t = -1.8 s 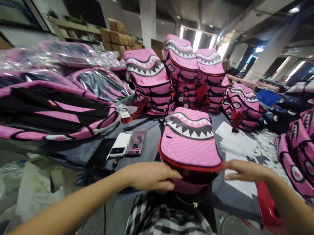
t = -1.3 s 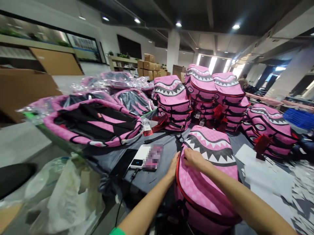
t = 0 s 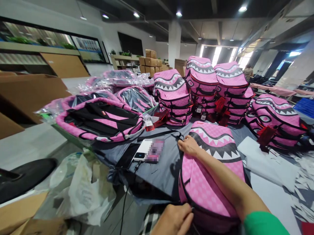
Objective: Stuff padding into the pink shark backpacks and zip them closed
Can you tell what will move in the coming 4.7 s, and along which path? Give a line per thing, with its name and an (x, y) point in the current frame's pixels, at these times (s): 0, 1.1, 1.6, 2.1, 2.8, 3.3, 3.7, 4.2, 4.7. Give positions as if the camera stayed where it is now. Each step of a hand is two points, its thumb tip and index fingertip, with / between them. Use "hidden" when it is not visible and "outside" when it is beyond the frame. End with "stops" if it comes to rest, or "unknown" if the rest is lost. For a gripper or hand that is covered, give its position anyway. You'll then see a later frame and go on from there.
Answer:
pink shark backpack: (212, 171) (210, 165) (215, 164) (212, 159) (211, 160) (214, 160) (217, 162) (215, 161) (211, 157)
left hand: (195, 204)/(189, 215) (212, 190)/(217, 186) (153, 161)/(154, 155) (198, 200)/(203, 197) (238, 231)/(233, 228) (249, 220)/(242, 218) outside/(229, 226) (225, 217)/(223, 220) (210, 205)/(207, 204)
right hand: (178, 144)/(179, 146) (252, 161)/(247, 164) (246, 220)/(244, 212) (222, 230)/(217, 222) (239, 220)/(238, 214) unknown

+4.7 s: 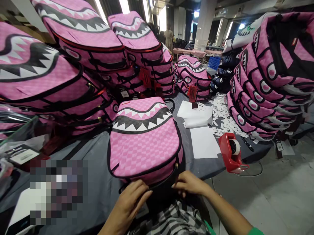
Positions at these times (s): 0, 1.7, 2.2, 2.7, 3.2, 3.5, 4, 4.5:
white tissue paper sheet: (205, 142) (201, 141) (200, 168) (176, 191) (167, 199) (158, 191) (164, 191) (175, 179)
left hand: (152, 192)/(153, 191) (173, 191)/(175, 174) (198, 171)/(202, 168) (151, 216)/(160, 206) (137, 197)/(145, 201) (134, 183)/(136, 194) (160, 192)/(160, 189) (155, 194)/(161, 189)
right hand: (170, 183)/(175, 188) (207, 141)/(203, 141) (206, 173)/(205, 163) (188, 190)/(189, 190) (184, 178)/(183, 179) (177, 178)/(176, 175) (177, 182)/(170, 180) (184, 164)/(187, 163)

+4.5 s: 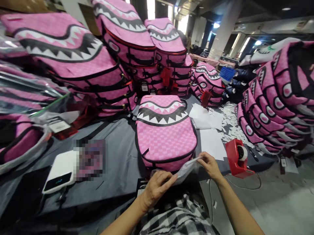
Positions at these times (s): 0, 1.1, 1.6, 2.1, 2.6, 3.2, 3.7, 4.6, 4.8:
pink shark backpack: (165, 134) (167, 134) (165, 133) (172, 131) (169, 131) (163, 132) (166, 133) (162, 134) (161, 134)
white tissue paper sheet: (186, 171) (178, 177) (175, 173) (184, 152) (182, 152) (175, 167) (182, 165) (174, 175) (175, 174)
left hand: (170, 180)/(177, 176) (168, 180)/(170, 180) (167, 171)/(162, 176) (168, 154)/(165, 151) (158, 159)/(167, 155) (156, 169)/(161, 170) (166, 170)/(168, 172) (163, 174)/(166, 171) (166, 177)/(167, 179)
right hand: (196, 160)/(198, 160) (188, 171)/(186, 169) (188, 170)/(191, 167) unknown

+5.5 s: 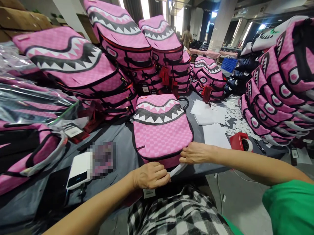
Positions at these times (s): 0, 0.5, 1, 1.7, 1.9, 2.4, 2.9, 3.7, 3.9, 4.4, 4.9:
pink shark backpack: (162, 131) (162, 132) (165, 130) (165, 131) (164, 130) (164, 130) (164, 129) (167, 128) (167, 129) (171, 128) (166, 129)
white tissue paper sheet: (177, 170) (178, 172) (183, 166) (185, 164) (184, 165) (185, 164) (173, 167) (172, 166) (184, 164) (190, 161) (196, 158)
left hand: (170, 177)/(168, 178) (165, 181)/(169, 182) (180, 168)/(179, 169) (186, 169)/(180, 179) (186, 171)/(180, 179) (184, 171)/(181, 176) (157, 168)/(162, 164) (152, 167)/(159, 164) (181, 164)/(184, 160) (197, 153)/(196, 170) (192, 165)/(193, 166)
right hand: (183, 160)/(185, 161) (193, 164)/(190, 165) (192, 152)/(191, 156) (193, 153)/(191, 154) (193, 151)/(191, 155) (195, 154)/(193, 152) (183, 166)/(187, 165) (183, 162)/(184, 162) (186, 162)/(183, 160) (194, 160)/(189, 158) (269, 160)/(265, 161)

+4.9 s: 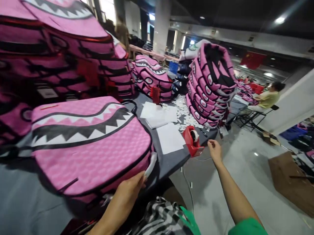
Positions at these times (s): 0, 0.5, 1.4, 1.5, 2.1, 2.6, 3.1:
pink shark backpack: (93, 149) (93, 149) (103, 146) (103, 146) (104, 145) stops
piece of clear tape: hidden (201, 144) (149, 180) (148, 180) (146, 177) hidden hidden
left hand: (145, 177)/(149, 177) (143, 180)/(146, 171) (148, 179)/(149, 175) (147, 178)/(149, 175) (147, 179)/(152, 172) (145, 180)/(145, 170) (137, 199)/(147, 187)
right hand: (207, 141)/(206, 143) (201, 144)/(203, 148) (149, 180)/(149, 184) (148, 180)/(148, 185) (140, 182)/(144, 178) (151, 179)/(148, 178) (159, 174)/(153, 171)

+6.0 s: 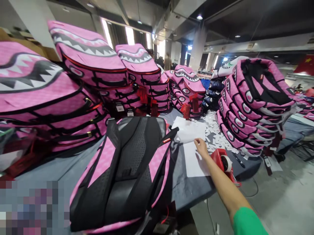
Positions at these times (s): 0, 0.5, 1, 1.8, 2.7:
small white tissue paper sheet: (189, 132) (194, 141) (202, 158) outside outside

